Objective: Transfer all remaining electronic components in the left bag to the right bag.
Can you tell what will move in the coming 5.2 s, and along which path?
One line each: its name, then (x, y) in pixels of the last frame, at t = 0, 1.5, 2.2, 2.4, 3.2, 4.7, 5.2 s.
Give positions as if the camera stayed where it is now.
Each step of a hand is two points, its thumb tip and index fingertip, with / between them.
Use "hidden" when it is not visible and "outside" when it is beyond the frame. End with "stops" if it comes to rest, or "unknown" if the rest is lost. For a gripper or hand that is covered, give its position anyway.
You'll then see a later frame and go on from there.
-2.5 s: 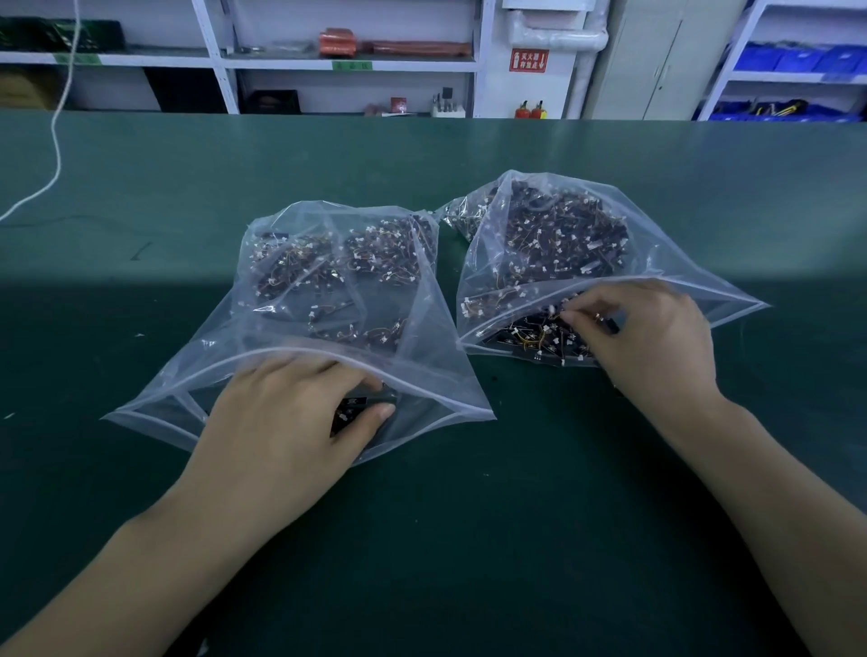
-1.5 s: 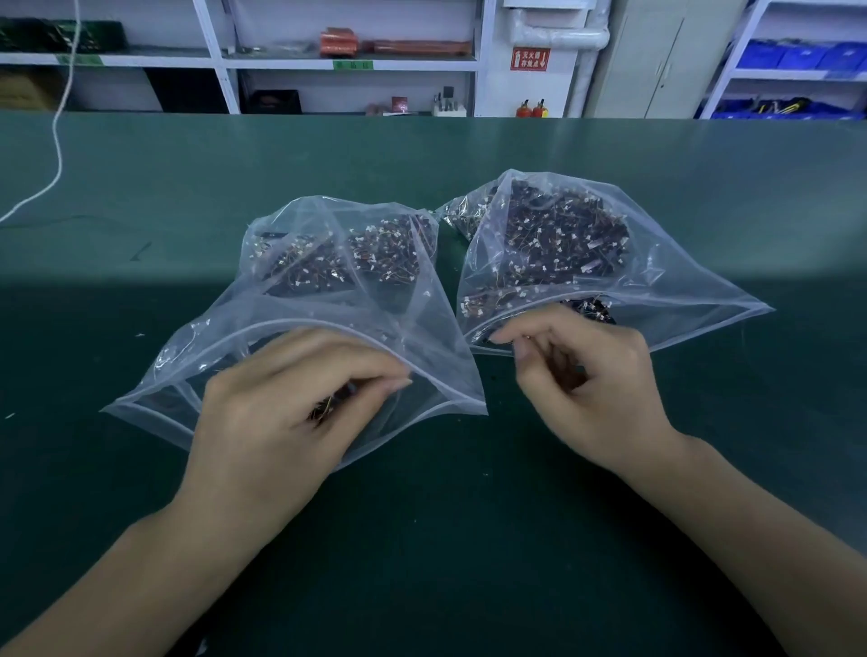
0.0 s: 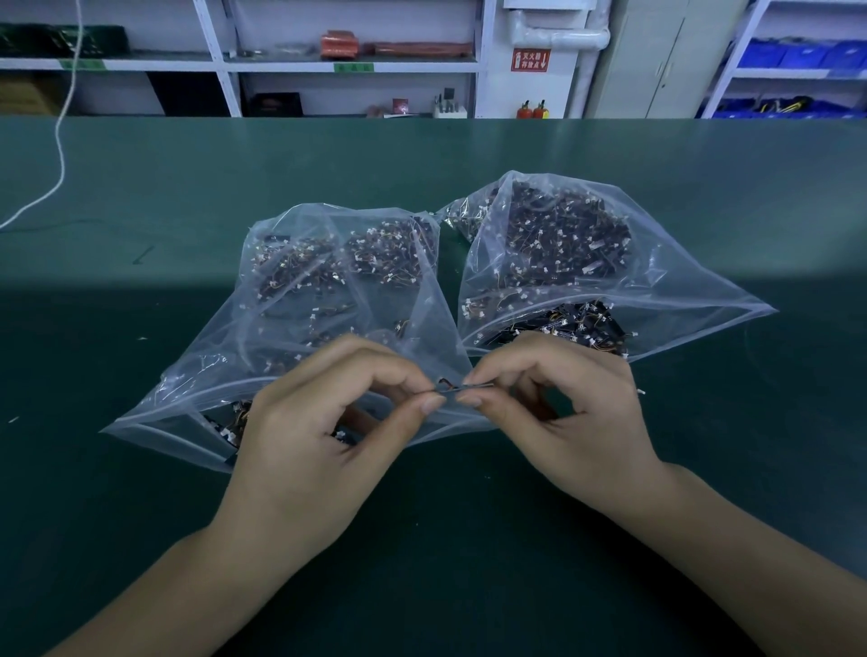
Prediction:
small wired electronic component: (448, 387) (554, 320) hidden hidden hidden hidden hidden
left hand: (430, 394)/(427, 392) (380, 407)/(377, 395) (379, 395)/(390, 353) (376, 408)/(397, 358) (359, 375)/(365, 376) (420, 390)/(424, 392) (411, 386)/(415, 396)
right hand: (468, 384)/(474, 381) (566, 323)/(566, 310) (555, 338)/(548, 350) (547, 339)/(537, 357) (521, 347)/(509, 364) (480, 372)/(457, 364) (476, 369)/(458, 386)

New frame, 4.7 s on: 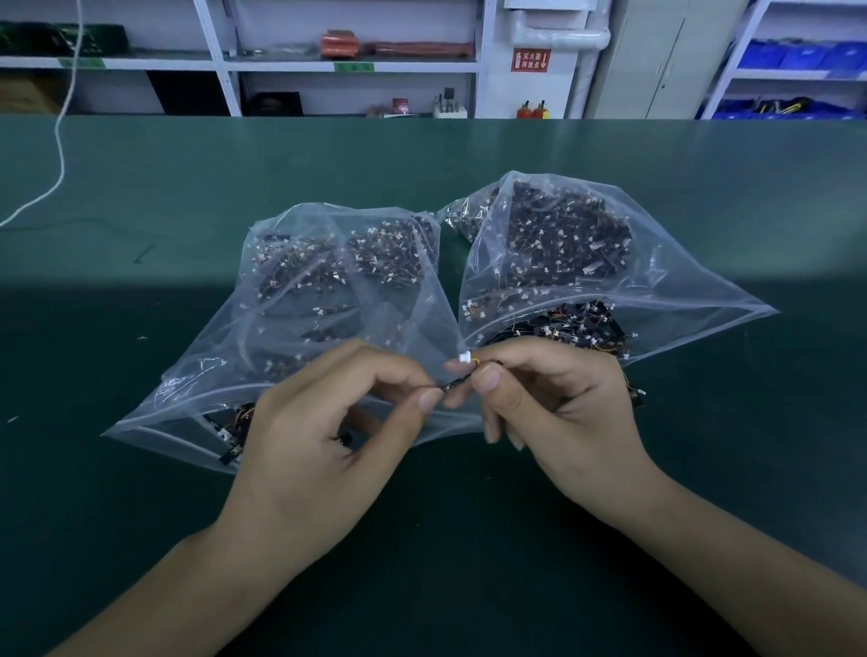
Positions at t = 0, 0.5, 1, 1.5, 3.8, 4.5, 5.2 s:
small wired electronic component: (458, 378) (453, 378) (450, 388) (530, 333) hidden hidden hidden
small wired electronic component: hidden hidden hidden hidden (454, 386) (449, 394) (515, 333)
left hand: (422, 390)/(426, 392) (414, 387)/(417, 396) (419, 394)/(412, 413) (427, 403)/(360, 459) (409, 377)/(428, 364) (426, 399)/(420, 398) (422, 397)/(370, 448)
right hand: (482, 372)/(459, 364) (478, 369)/(460, 386) (469, 375)/(460, 401) (542, 329)/(552, 363) (469, 377)/(468, 380) (468, 387)/(473, 384) (527, 337)/(538, 353)

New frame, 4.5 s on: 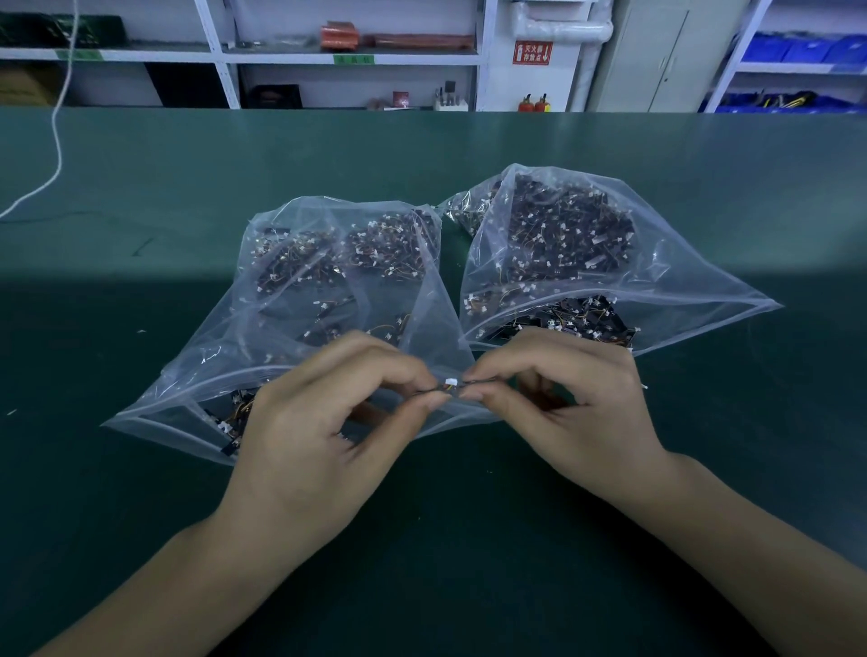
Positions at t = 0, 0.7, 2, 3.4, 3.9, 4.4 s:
small wired electronic component: (451, 387) (517, 327) hidden hidden hidden hidden
small wired electronic component: hidden hidden hidden (461, 382) (532, 331) (562, 309)
left hand: (427, 393)/(421, 391) (424, 390)/(371, 442) (416, 399)/(420, 385) (426, 391)/(436, 373) unknown
right hand: (470, 380)/(475, 377) (529, 331)/(540, 347) (552, 317)/(525, 315) (482, 372)/(475, 373) (539, 338)/(544, 350) (570, 301)/(569, 307)

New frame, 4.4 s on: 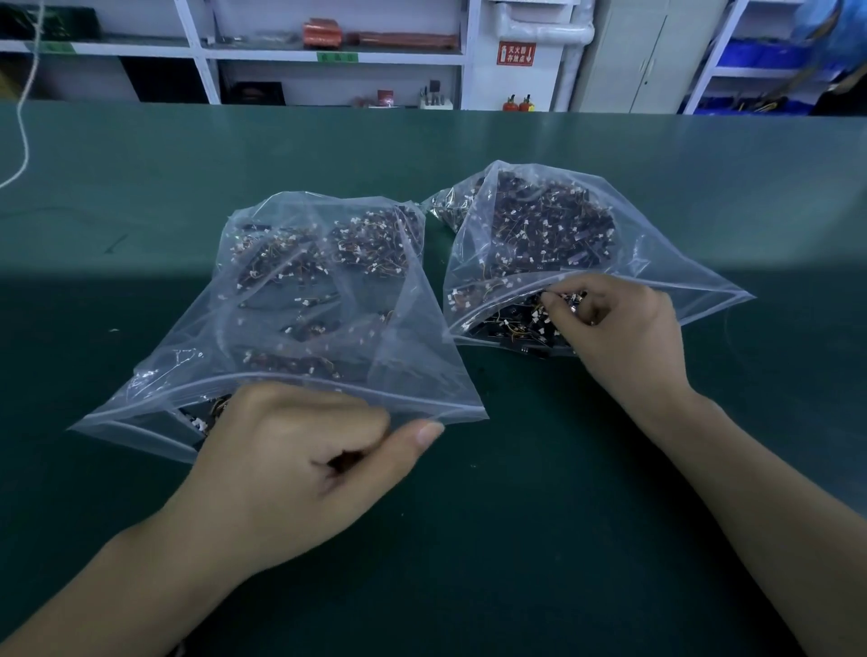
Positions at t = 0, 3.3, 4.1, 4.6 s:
small wired electronic component: hidden (432, 378) (494, 350) (523, 319)
left hand: (420, 403)/(324, 469) (410, 386)/(410, 386) (424, 394)/(336, 459) (361, 367)/(332, 404)
right hand: (551, 295)/(550, 301) (452, 365)/(447, 372) (498, 334)/(514, 360) (532, 308)/(525, 310)

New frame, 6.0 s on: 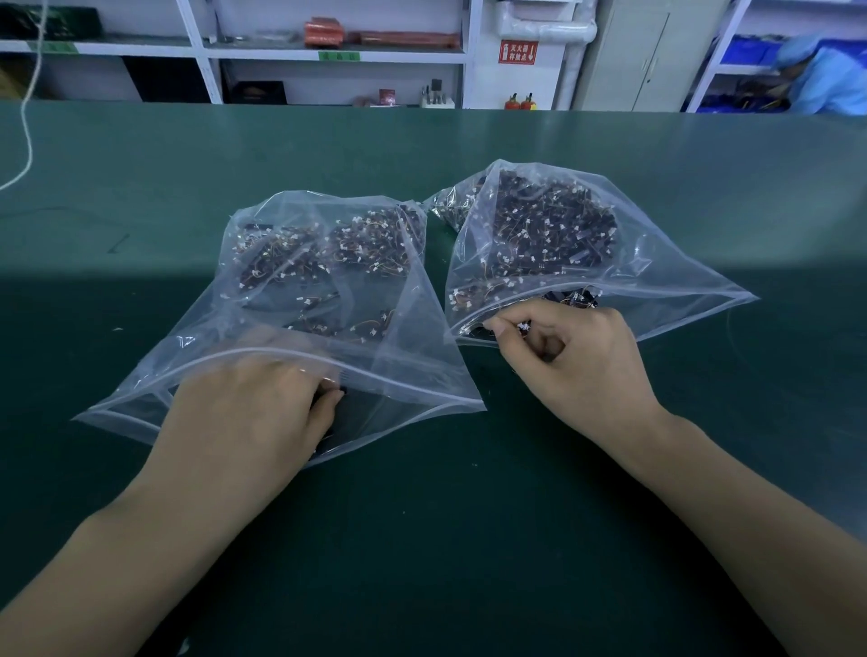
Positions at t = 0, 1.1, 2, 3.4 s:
small wired electronic component: hidden (425, 377) (428, 380) (514, 318)
left hand: (348, 374)/(337, 381) (409, 382)/(402, 362) (404, 377)/(398, 385) (367, 372)/(330, 439)
right hand: (503, 325)/(498, 335) (455, 369)/(446, 360) (451, 368)/(453, 367) (527, 308)/(531, 312)

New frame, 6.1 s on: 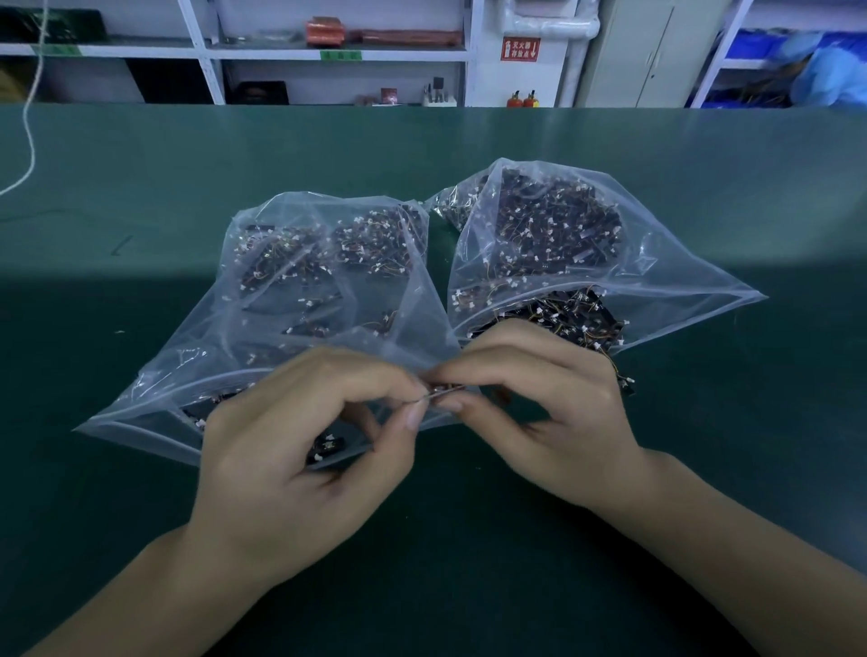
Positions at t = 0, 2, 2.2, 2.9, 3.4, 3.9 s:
small wired electronic component: hidden (435, 383) (458, 364) (516, 318) hidden hidden

